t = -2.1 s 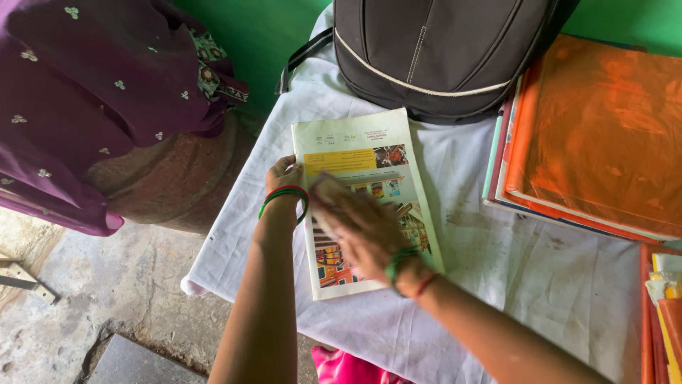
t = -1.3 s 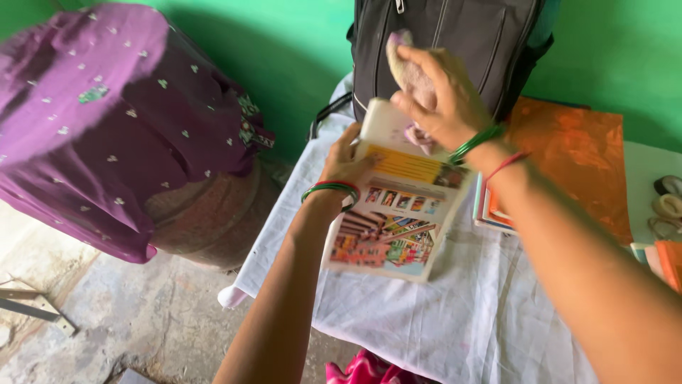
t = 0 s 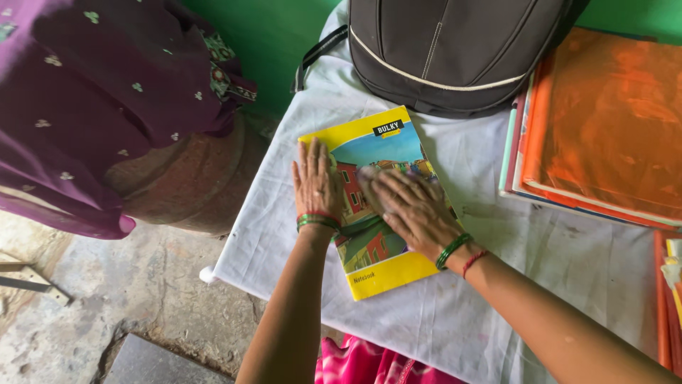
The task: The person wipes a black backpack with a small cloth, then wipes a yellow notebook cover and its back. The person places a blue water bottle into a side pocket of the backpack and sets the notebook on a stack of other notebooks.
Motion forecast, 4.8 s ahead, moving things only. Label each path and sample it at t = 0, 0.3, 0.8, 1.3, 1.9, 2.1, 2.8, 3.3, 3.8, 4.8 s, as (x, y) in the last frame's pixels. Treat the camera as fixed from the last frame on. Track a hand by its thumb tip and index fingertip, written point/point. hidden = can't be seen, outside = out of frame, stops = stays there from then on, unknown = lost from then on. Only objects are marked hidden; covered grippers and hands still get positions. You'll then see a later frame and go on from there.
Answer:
small pinkish cloth: (382, 183) (376, 161) (331, 137) (403, 142) (392, 145) (393, 114) (392, 127) (365, 207) (360, 190) (346, 164)
left hand: (335, 170)/(321, 141) (322, 166)/(311, 135) (320, 167)/(304, 135) (316, 168)/(312, 134) (317, 167)/(313, 134) (317, 167)/(314, 134) (315, 170)/(311, 133) (314, 166)/(310, 135) (316, 170)/(310, 135) (321, 172)/(305, 139)
right hand: (385, 216)/(376, 179) (387, 181)/(377, 148) (331, 160)/(316, 131) (399, 173)/(404, 140) (393, 177)/(395, 140) (391, 144)/(397, 108) (392, 154)/(384, 121) (379, 243)/(369, 211) (370, 234)/(363, 198) (361, 197)/(349, 162)

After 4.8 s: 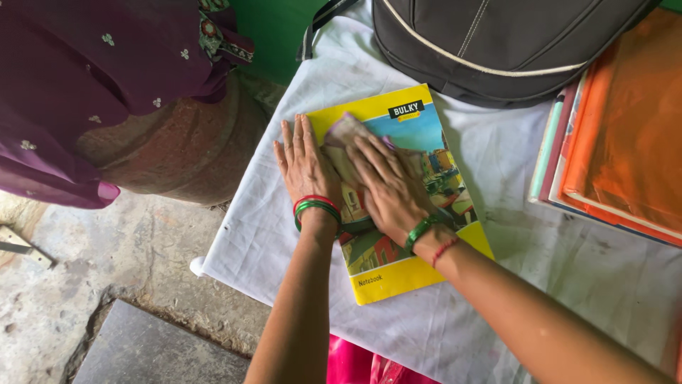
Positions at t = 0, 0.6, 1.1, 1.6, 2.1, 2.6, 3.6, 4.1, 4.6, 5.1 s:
yellow notebook: (394, 192) (390, 183) (388, 187) (386, 188) (387, 188) (388, 191) (430, 194) (479, 137) (568, 113) outside
small pinkish cloth: (352, 147) (361, 140) (353, 271) (373, 242) (400, 232) (401, 199) (442, 59) (467, 234) (454, 215) (454, 215)
left hand: (321, 154)/(303, 114) (307, 151)/(312, 142) (303, 150)/(305, 143) (312, 158)/(298, 144) (313, 160)/(301, 142) (311, 162)/(303, 144) (355, 135)/(333, 97) (349, 36)/outside outside (559, 129)/(572, 84)
right hand: (368, 187)/(355, 145) (373, 174)/(362, 138) (372, 286)/(347, 256) (386, 258)/(366, 230) (415, 236)/(393, 226) (396, 210)/(387, 200) (402, 105)/(398, 45) (431, 201)/(429, 190) (632, 118)/(616, 105) outside

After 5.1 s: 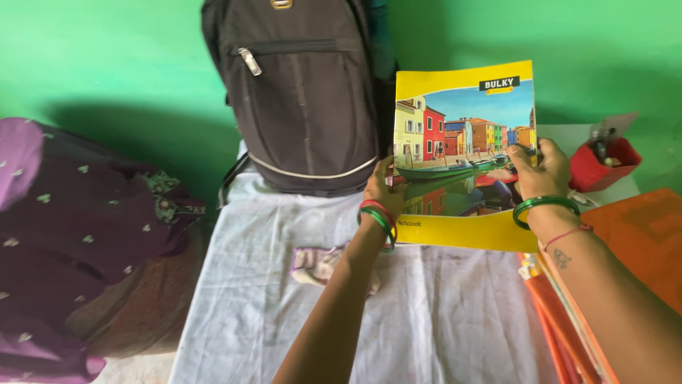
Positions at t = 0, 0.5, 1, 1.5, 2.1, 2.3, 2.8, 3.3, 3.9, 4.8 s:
yellow notebook: (466, 157) (463, 169) (452, 166) (454, 163) (456, 170) stops
small pinkish cloth: (325, 267) (325, 267) (325, 267) (325, 267) (325, 267) (325, 267) (325, 267) (339, 321) (516, 309) outside
orange-covered book: (645, 245) (645, 245) (645, 245) (645, 245) (645, 245) (645, 245) (645, 245) (645, 245) (645, 245) (650, 301)
left hand: (398, 188)/(392, 160) (402, 193)/(396, 171) (395, 201)/(387, 170) (428, 200)/(395, 164) (432, 196)/(406, 171) (428, 197)/(406, 171) (411, 221)/(396, 190) (336, 256)/(323, 222) (420, 236)/(420, 209) (537, 234)/(528, 214)
right hand: (511, 148)/(518, 146) (499, 168)/(496, 144) (479, 176)/(474, 150) (446, 187)/(464, 149) (448, 201)/(449, 167) (448, 202)/(450, 169) (450, 203)/(447, 174) (350, 283)/(343, 266) (483, 237)/(486, 214) (610, 291)/(601, 256)

